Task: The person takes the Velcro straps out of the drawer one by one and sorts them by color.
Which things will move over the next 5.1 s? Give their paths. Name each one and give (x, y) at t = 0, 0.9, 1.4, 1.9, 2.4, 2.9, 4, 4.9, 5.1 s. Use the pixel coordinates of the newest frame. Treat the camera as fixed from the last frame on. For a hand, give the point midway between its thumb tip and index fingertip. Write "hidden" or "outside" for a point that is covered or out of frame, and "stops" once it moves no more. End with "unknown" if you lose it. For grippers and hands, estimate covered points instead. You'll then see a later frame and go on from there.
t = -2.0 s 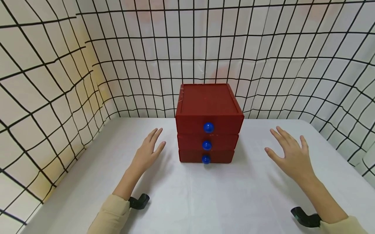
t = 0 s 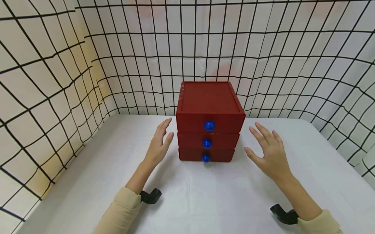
left hand: (176, 125) (178, 122) (178, 118) (181, 115) (180, 112) (180, 111) (183, 109) stops
right hand: (251, 137) (240, 137) (232, 136) (225, 134) (218, 134) (213, 132) (208, 129) stops

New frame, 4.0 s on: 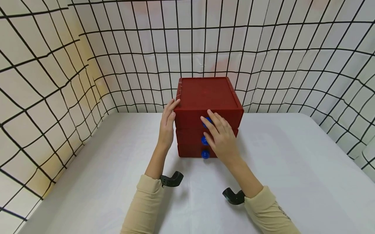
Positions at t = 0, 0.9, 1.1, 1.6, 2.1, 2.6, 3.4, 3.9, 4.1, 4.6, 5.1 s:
red drawer with blue knob: (209, 120) (209, 120) (208, 120) (208, 121) (208, 123) (209, 125) (210, 127) (210, 128) (210, 129) (210, 130) (211, 132)
right hand: (206, 126) (204, 128) (204, 128) (205, 128) (205, 131) (205, 134) (206, 136) (205, 138) (205, 139) (205, 141) (206, 144)

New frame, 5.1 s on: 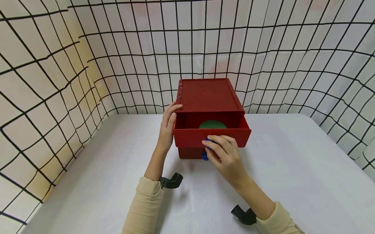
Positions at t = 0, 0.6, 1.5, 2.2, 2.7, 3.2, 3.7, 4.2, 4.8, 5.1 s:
right hand: (207, 146) (207, 148) (207, 151) (208, 150) (210, 145) (208, 135) (203, 125) (203, 126) (203, 127) (203, 130)

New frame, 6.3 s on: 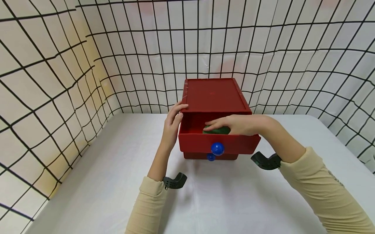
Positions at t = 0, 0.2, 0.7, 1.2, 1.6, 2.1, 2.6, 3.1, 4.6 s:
green Velcro strap roll: (217, 131) (216, 130) (217, 130) (221, 129) (226, 127) (233, 126) (239, 124) (245, 119) (272, 123)
right hand: (214, 135) (212, 136) (213, 134) (217, 131) (221, 128) (228, 125) (236, 121) (244, 121) (269, 126)

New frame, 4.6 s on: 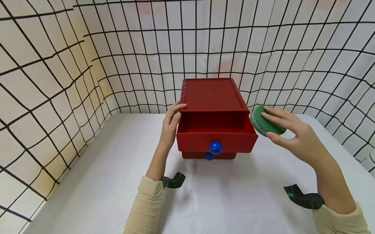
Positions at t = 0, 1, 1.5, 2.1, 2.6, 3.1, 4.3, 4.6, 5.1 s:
green Velcro strap roll: hidden (281, 123) (281, 125) (294, 131) (294, 136) (295, 142) (293, 147) stops
right hand: (266, 125) (278, 127) (277, 129) (283, 131) (287, 135) (290, 139) (288, 144) stops

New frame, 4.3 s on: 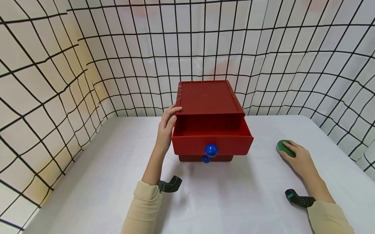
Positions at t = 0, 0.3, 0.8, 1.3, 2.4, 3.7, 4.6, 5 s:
right hand: (284, 145) (284, 145) (284, 146) (282, 146) (268, 131) (255, 130) (236, 146) (233, 148)

